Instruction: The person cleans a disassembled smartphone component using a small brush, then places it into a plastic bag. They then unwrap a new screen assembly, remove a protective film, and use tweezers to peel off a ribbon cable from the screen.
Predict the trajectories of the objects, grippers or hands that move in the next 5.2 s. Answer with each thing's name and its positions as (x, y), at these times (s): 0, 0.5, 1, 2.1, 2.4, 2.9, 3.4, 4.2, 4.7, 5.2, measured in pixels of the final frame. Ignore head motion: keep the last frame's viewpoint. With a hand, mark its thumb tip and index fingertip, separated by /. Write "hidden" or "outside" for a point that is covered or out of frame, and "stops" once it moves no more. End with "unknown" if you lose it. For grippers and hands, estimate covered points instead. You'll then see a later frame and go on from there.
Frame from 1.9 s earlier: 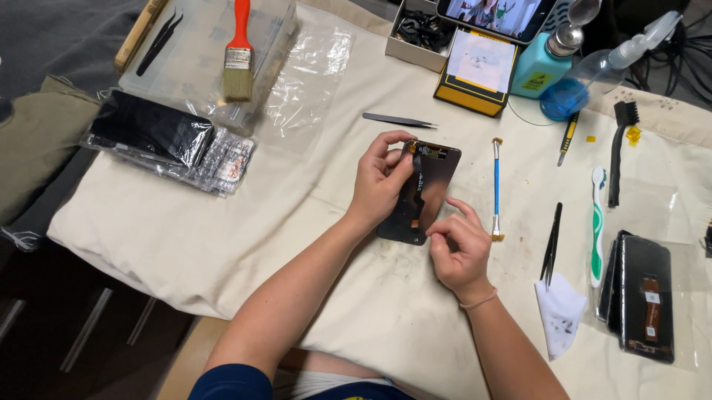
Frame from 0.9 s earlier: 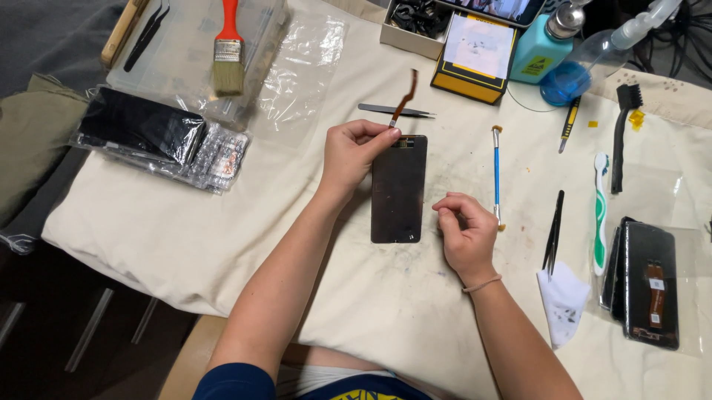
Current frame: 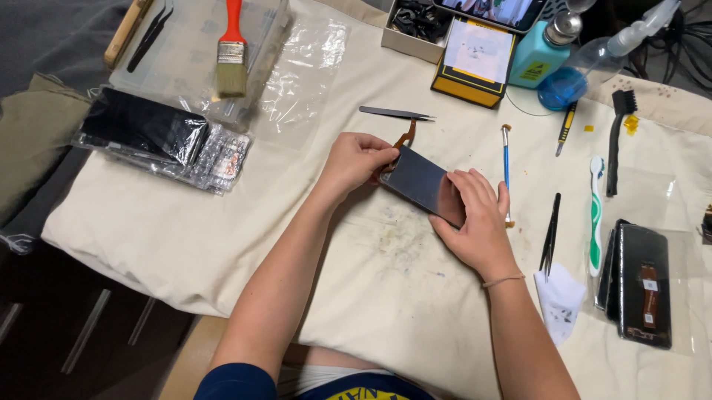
phone screen assembly with ribbon cable: (428, 187) (430, 182) (419, 208) stops
dark gray straight tweezers: (396, 113) (396, 113) (396, 113) (399, 172) (399, 188) (393, 200) (393, 200) (385, 193) (389, 196) (392, 202)
long black tweezers: (551, 234) (551, 234) (551, 234) (548, 162) (530, 191) (460, 221) (449, 223) (446, 220) (443, 219) (464, 223)
left hand: (398, 155)/(392, 153) (397, 153)/(393, 151) (398, 171)/(401, 185) (401, 176)/(402, 172) (390, 192)/(390, 191) (383, 200)/(384, 201) (384, 200)/(383, 201) (381, 194)/(391, 192) (387, 199)/(398, 192) (385, 202)/(386, 202)
right hand: (430, 218)/(447, 176) (427, 213)/(455, 175) (447, 214)/(456, 218) (578, 188)/(570, 183) (502, 214)/(509, 201) (464, 229)/(455, 200) (441, 226)/(427, 220) (445, 220)/(432, 211) (444, 220)/(430, 210) (460, 224)/(446, 210)

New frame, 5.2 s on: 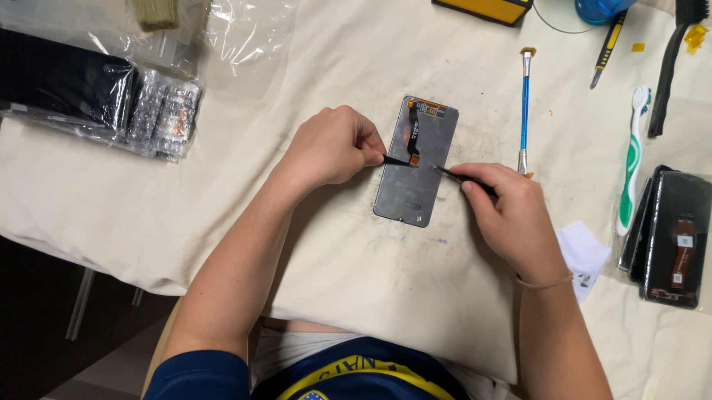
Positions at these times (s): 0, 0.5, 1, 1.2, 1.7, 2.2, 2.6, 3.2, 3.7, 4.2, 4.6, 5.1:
dark gray straight tweezers: (385, 159) (382, 172) stops
long black tweezers: (473, 182) (475, 199) (509, 171) (495, 163) (472, 173) (473, 174) (472, 174) (478, 174) stops
left hand: (376, 160)/(377, 159) (368, 174)/(370, 172) (370, 173)/(372, 172) (371, 170)/(370, 172) (372, 170)/(367, 176) (373, 168)/(370, 173) (374, 168)/(368, 175) stops
right hand: (467, 183)/(451, 167) (481, 165)/(469, 152) (471, 150)/(480, 134) (443, 159)/(448, 142) (428, 172)/(435, 164) (428, 169)/(437, 164) stops

